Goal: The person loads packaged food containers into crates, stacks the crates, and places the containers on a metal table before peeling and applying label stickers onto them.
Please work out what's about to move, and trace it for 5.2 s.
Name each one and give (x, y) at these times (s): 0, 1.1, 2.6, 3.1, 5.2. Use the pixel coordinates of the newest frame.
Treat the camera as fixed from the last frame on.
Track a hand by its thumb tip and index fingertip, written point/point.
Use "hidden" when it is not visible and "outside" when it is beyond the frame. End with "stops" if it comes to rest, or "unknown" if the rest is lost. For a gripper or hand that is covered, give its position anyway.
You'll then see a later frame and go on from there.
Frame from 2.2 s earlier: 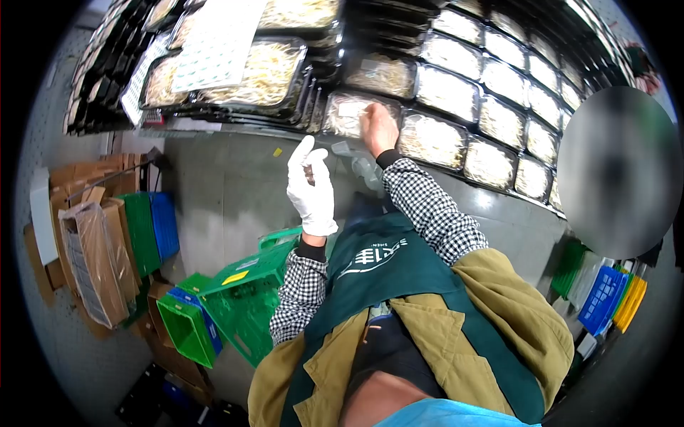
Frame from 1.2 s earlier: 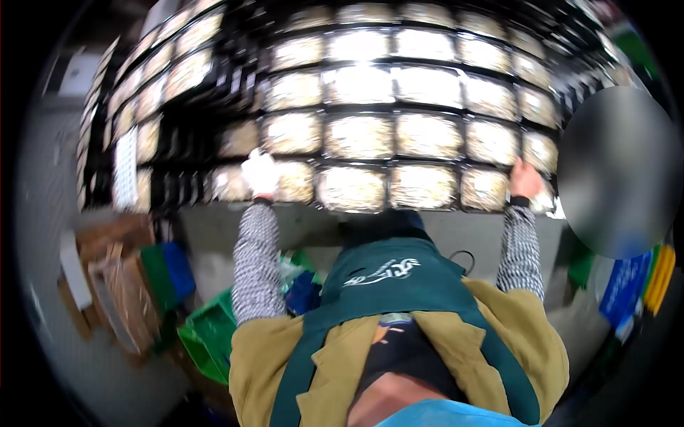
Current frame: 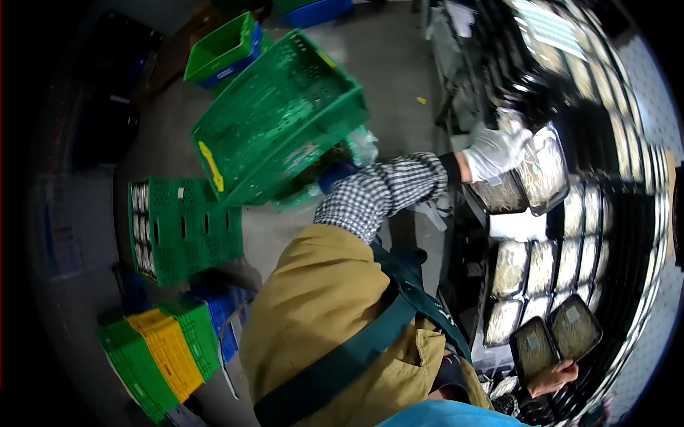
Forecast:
wrapped black tray of sprouts: (498, 190) (245, 151) stops
wrapped black tray of sprouts: (542, 168) (235, 127) stops
wrapped black tray of sprouts: (533, 350) (272, 116) (281, 117) stops
wrapped black tray of sprouts: (574, 327) (247, 83) (203, 99) stops
wrapped black tray of sprouts: (509, 268) hidden (334, 197) (227, 194) hidden
wrapped black tray of sprouts: (540, 267) hidden (341, 142) (199, 161) hidden
wrapped black tray of sprouts: (502, 321) hidden (490, 259) (303, 84) hidden
wrapped black tray of sprouts: (534, 311) hidden (518, 207) (296, 65) hidden
left hand: (521, 150)/(525, 135) (263, 159)/(262, 167) (301, 154)/(296, 151) (183, 183)/(185, 187) (179, 156)/(180, 156)
right hand: (571, 360)/(575, 365) (286, 91)/(286, 78) (546, 233)/(552, 232) (295, 52)/(301, 48) (267, 221)/(274, 216)

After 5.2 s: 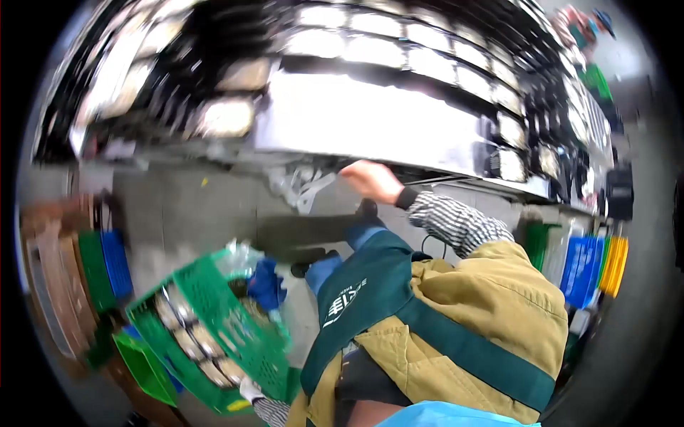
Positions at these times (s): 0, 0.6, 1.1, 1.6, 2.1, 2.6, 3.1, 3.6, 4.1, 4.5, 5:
wrapped black tray of sprouts: (374, 51) (374, 51) (368, 58) (373, 68) (322, 105) (256, 265) (251, 253) (245, 254) stops
wrapped black tray of sprouts: (376, 26) (376, 26) (376, 22) (365, 26) (282, 74) (224, 283) (221, 277) stops
wrapped black tray of sprouts: (511, 164) (511, 164) (497, 171) (505, 157) (388, 57) (261, 137) (258, 119) (264, 122) (252, 181) (271, 229) hidden
wrapped black tray of sprouts: (511, 131) (517, 128) (498, 130) (497, 124) (352, 50) (234, 158) (245, 152) stops
left hand: (244, 376)/(244, 376) (353, 41)/(346, 34) (355, 30)/(343, 29) (353, 29)/(348, 32) (262, 102)/(268, 108) (234, 300)/(241, 295) (243, 276)/(241, 283) (295, 250)/(288, 252) (256, 270)/(249, 271) (282, 246)/(271, 250) (253, 165)/(252, 161)
right hand: (357, 179)/(352, 172) (510, 148)/(518, 138) (514, 148)/(517, 147) (522, 130)/(524, 128) (374, 29)/(372, 26) (230, 113)/(231, 112) (230, 122)/(235, 118) (235, 125)/(240, 126) (224, 181)/(230, 182) (260, 242)/(246, 238) (359, 61)/(355, 61)

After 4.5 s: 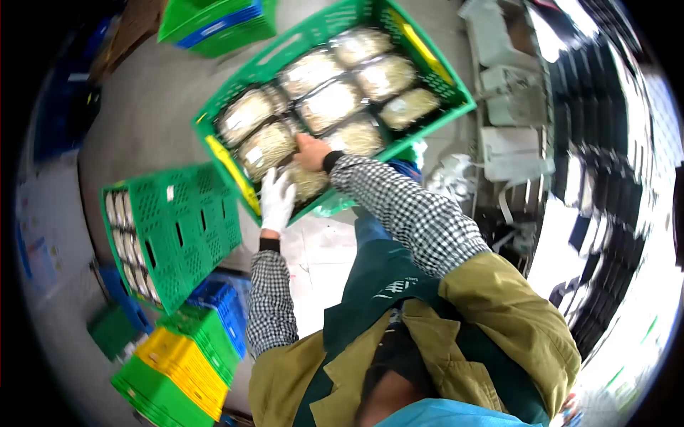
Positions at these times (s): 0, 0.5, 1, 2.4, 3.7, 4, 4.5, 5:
wrapped black tray of sprouts: (430, 98) (430, 98) (430, 98) (515, 202) hidden hidden hidden hidden
wrapped black tray of sprouts: (512, 128) (512, 128) (512, 128) (543, 152) hidden hidden hidden hidden
wrapped black tray of sprouts: (549, 191) (549, 191) (549, 191) (567, 267) hidden hidden hidden hidden
wrapped black tray of sprouts: (591, 194) (591, 194) (591, 194) (583, 221) hidden hidden hidden hidden
wrapped black tray of sprouts: (509, 329) (509, 329) (509, 329) (509, 329) (509, 329) (509, 329) (561, 307) (551, 284)
wrapped black tray of sprouts: (549, 320) (549, 320) (549, 320) (549, 320) (549, 320) (549, 320) (583, 311) (582, 280)
wrapped black tray of sprouts: (490, 365) (490, 365) (490, 365) (490, 365) (490, 365) (490, 365) (490, 365) (540, 326)
wrapped black tray of sprouts: (527, 354) (527, 354) (527, 354) (527, 354) (527, 354) (527, 354) (578, 341) (575, 330)
left hand: (292, 186)/(286, 173) (394, 119)/(400, 116) (566, 176)/(576, 166) (510, 148)/(501, 144) (398, 122)/(398, 120) (514, 148)/(513, 148) (576, 286)/(578, 280) (573, 266)/(570, 262)
right hand: (295, 154)/(299, 133) (528, 248)/(528, 242) (549, 294)/(550, 294) (593, 242)/(595, 239) (522, 226)/(524, 221) (529, 314)/(529, 314) (562, 330)/(566, 333) (558, 333)/(561, 335)

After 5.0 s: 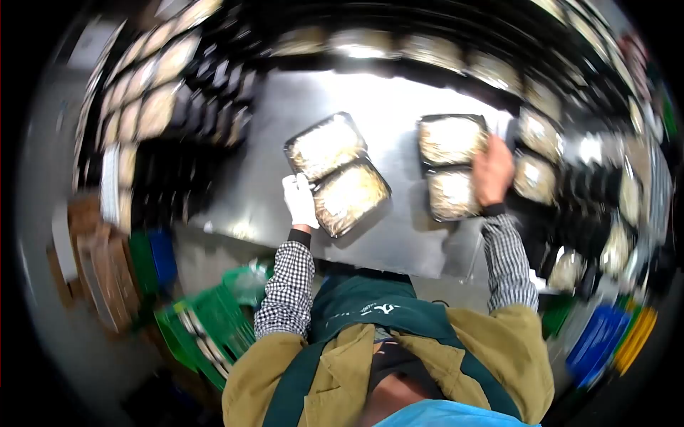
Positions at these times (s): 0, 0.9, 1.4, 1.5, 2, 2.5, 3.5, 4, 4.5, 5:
wrapped black tray of sprouts: (349, 196) (247, 346) (254, 370) (242, 370) (215, 376) stops
wrapped black tray of sprouts: (325, 146) (215, 360) (215, 357) (215, 357) (215, 357) (222, 346) hidden hidden hidden hidden
wrapped black tray of sprouts: (453, 193) (201, 331) (204, 322) (201, 324) (228, 364) (232, 377) stops
wrapped black tray of sprouts: (451, 140) (175, 325) (193, 337) (193, 341) (193, 341) (195, 327) (209, 311) stops
wrapped black tray of sprouts: (534, 178) (534, 178) (534, 178) (534, 178) (534, 178) (534, 178) (534, 178) (534, 178) (524, 178) (481, 198)
wrapped black tray of sprouts: (540, 135) (540, 135) (540, 135) (540, 135) (540, 135) (540, 135) (540, 135) (540, 135) (538, 134) (504, 148)
wrapped black tray of sprouts: (299, 42) (299, 42) (299, 42) (299, 42) (299, 42) (299, 42) (299, 42) (299, 42) (300, 40) (333, 86)
left hand: (302, 174)/(300, 176) (227, 373)/(232, 371) (224, 388)/(227, 386) (216, 391)/(218, 389) (206, 391)/(202, 393) (216, 341)/(214, 336) (216, 340)/(216, 333) (207, 278)/(201, 268) (287, 52)/(291, 56) (323, 104)/(326, 101)
right hand: (479, 154)/(492, 138) (167, 303)/(163, 293) (182, 319)/(183, 311) (180, 321)/(183, 315) (198, 361)/(201, 355) (200, 338)/(193, 333) (208, 345)/(204, 342) (421, 209)/(429, 195) (542, 149)/(550, 139) (503, 167)/(517, 154)

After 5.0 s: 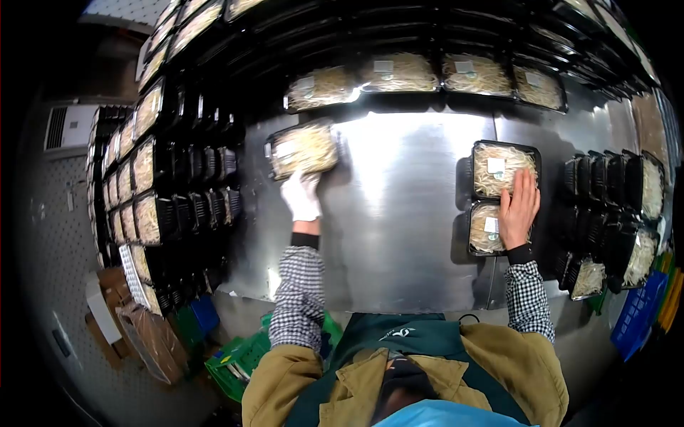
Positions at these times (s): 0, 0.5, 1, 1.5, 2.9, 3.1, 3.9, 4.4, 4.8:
wrapped black tray of sprouts: (488, 227) (497, 228) (428, 293) (247, 399) hidden hidden hidden hidden hidden
wrapped black tray of sprouts: (503, 171) (501, 171) (389, 261) (227, 388) hidden hidden hidden hidden hidden
wrapped black tray of sprouts: (302, 149) (320, 134) (290, 331) (294, 426) hidden hidden hidden hidden hidden
wrapped black tray of sprouts: (320, 88) (318, 85) (274, 284) (280, 423) hidden hidden hidden hidden hidden
wrapped black tray of sprouts: (398, 73) (398, 73) (398, 73) (398, 73) (398, 73) (398, 73) (356, 114) (315, 206) (307, 260)
wrapped black tray of sprouts: (476, 76) (476, 76) (476, 76) (476, 76) (476, 76) (476, 76) (476, 76) (476, 76) (465, 170)
wrapped black tray of sprouts: (539, 88) (539, 88) (539, 88) (539, 88) (539, 88) (539, 88) (529, 86) (532, 157) (457, 110)
left hand: (299, 169)/(303, 164) (287, 100)/(280, 107) (269, 302)/(269, 303) outside (246, 384)/(240, 385) (261, 301)/(254, 291) (318, 140)/(317, 133) (290, 233)/(285, 221) (288, 285)/(285, 270)
right hand: (506, 190)/(520, 170) (534, 184)/(542, 179) (442, 237)/(450, 218) (214, 373)/(211, 365) (378, 263)/(379, 252) (505, 151)/(523, 135) (499, 108)/(507, 90) (566, 150)/(570, 137) (492, 142)/(494, 128)

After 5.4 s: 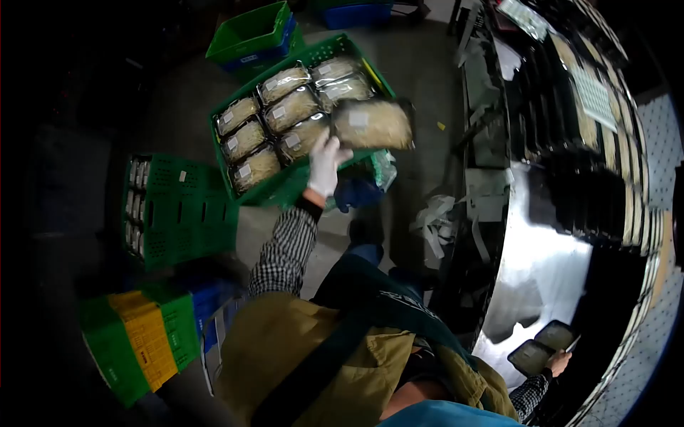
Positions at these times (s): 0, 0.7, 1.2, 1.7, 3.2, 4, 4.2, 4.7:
green folding crate with yellow latches: (299, 120) (272, 107) (276, 111) (238, 146) (117, 207) stops
green collapsible crate: hidden hidden hidden hidden hidden (275, 131) (275, 131) (290, 114)
wrapped black tray of sprouts: (237, 113) (237, 113) (239, 115) (217, 133) (108, 233) hidden hidden hidden
wrapped black tray of sprouts: (245, 139) (245, 139) (246, 142) (226, 162) (119, 239) hidden hidden hidden
wrapped black tray of sprouts: (292, 109) (292, 109) (289, 110) (264, 127) (116, 200) hidden hidden hidden
wrapped black tray of sprouts: (284, 82) (284, 82) (282, 84) (257, 95) (106, 195) hidden hidden hidden
wrapped black tray of sprouts: (256, 169) (256, 169) (258, 172) (238, 196) (133, 249) hidden hidden hidden
wrapped black tray of sprouts: (302, 137) (302, 137) (306, 141) (290, 162) (130, 203) hidden hidden hidden
wrapped black tray of sprouts: (373, 124) (315, 53) (315, 55) (290, 65) (100, 168) hidden hidden hidden
wrapped black tray of sprouts: (530, 357) (347, 103) (328, 98) (309, 127) (111, 171) hidden hidden hidden
wrapped black tray of sprouts: (556, 335) (329, 75) (333, 78) (284, 95) (113, 165) hidden hidden hidden
left hand: (337, 139)/(338, 126) (221, 145)/(202, 145) (223, 152)/(220, 156) (196, 177)/(202, 183) (152, 272)/(153, 272) (155, 271)/(151, 265) (178, 275)/(178, 274) (280, 145)/(282, 138)
right hand: (564, 349)/(564, 355) (359, 69)/(369, 62) (370, 69)/(380, 68) (358, 60)/(376, 66) (122, 139)/(128, 137) (140, 152)/(145, 145) (199, 147)/(202, 141) (308, 118)/(307, 117)

